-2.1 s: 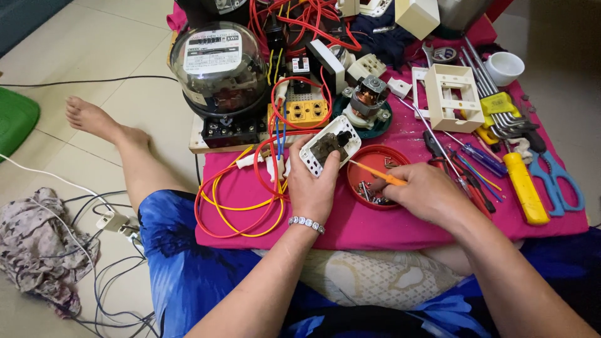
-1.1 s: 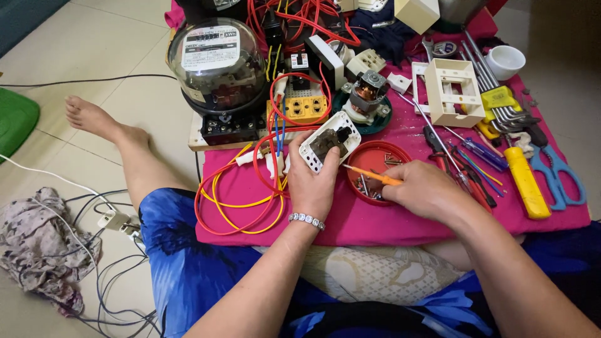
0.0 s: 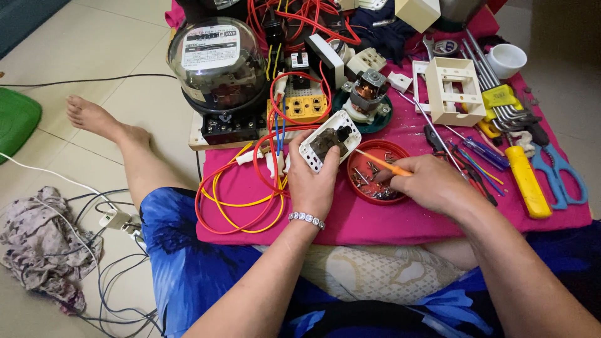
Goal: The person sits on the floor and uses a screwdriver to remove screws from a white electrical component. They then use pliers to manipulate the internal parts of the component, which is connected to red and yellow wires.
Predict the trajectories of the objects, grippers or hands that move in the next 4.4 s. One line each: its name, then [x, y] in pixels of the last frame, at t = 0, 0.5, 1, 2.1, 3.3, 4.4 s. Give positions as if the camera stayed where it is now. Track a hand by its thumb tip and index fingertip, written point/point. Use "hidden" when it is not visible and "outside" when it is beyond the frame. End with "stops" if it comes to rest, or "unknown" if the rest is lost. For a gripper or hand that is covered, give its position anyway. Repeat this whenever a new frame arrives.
small orange screwdriver: [387, 165] [383, 167] [377, 159] [364, 155] [370, 152] [400, 136]
right hand: [393, 190]/[383, 183] [388, 189]/[379, 184] [382, 184]/[374, 178] [362, 173]/[363, 165] [374, 167]/[375, 160] [391, 159]/[393, 156]

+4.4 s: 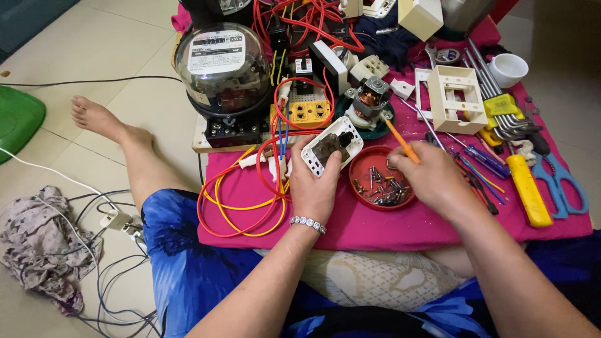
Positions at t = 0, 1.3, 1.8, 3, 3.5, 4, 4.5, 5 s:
small orange screwdriver: [402, 142] [410, 153] [404, 162] [381, 174] [408, 160] [416, 157] [416, 154] [410, 152]
right hand: [393, 164]/[395, 162] [415, 174]/[412, 166] [411, 182]/[408, 181] [393, 197]/[382, 184] [417, 188]/[403, 167] [424, 183]/[407, 167] [422, 179]/[406, 164] [413, 181]/[398, 156]

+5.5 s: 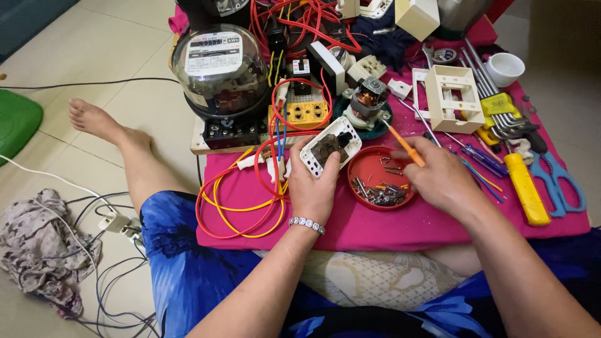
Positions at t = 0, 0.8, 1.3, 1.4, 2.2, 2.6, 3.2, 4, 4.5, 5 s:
white electrical socket: [331, 147] [355, 149] [365, 162] [362, 164] [362, 170] [361, 172] [362, 171] [362, 172] [361, 176] [365, 173]
small orange screwdriver: [405, 145] [425, 142] [423, 159] [442, 157] [455, 164] [467, 151] [470, 154] [371, 179] [393, 158] [481, 164]
dark translucent socket cover: [326, 149] [346, 153] [358, 166] [355, 167] [352, 171] [351, 174] [353, 173] [360, 172] [372, 154] [455, 156]
blue-handled screwdriver: [477, 155] [477, 155] [477, 155] [477, 155] [477, 155] [467, 156] [452, 157] hidden hidden [426, 182]
long red-handled screwdriver: [436, 141] [436, 141] [436, 141] [436, 141] [448, 138] [417, 171] stops
left hand: [338, 156]/[312, 138] [353, 154]/[322, 137] [371, 169]/[340, 150] [366, 171]/[336, 153] [354, 172]/[343, 157] [352, 174]/[340, 159] [352, 172]/[343, 158] [332, 164]/[344, 157] [344, 170]/[352, 155] [345, 175]/[352, 158]
right hand: [411, 173]/[395, 146] [418, 161]/[416, 153] [418, 179]/[422, 155] [442, 178]/[444, 155] [453, 172]/[461, 177] [469, 164]/[474, 153] [461, 173]/[477, 169] [359, 198]/[363, 160] [378, 170]/[383, 153] [488, 151]/[470, 156]

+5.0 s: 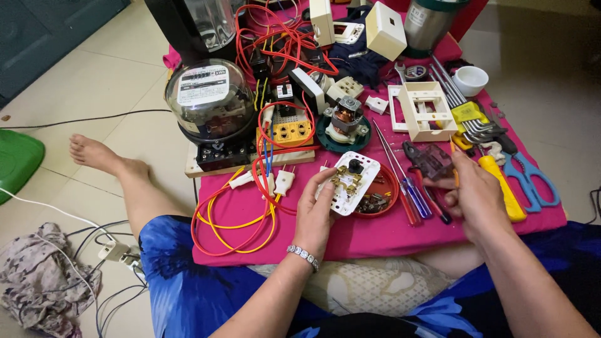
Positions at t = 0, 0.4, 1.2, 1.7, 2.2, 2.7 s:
small orange screwdriver: [455, 167] [490, 153] [491, 144] [480, 161] [457, 170] [464, 155]
dark translucent socket cover: [431, 161] [466, 170] [466, 165] [458, 151] [458, 151] [451, 152]
right hand: [460, 155]/[445, 161] [492, 162]/[482, 180] [492, 153]/[495, 173] [469, 178]/[487, 176] [456, 185]/[463, 182] [457, 168]/[468, 153]

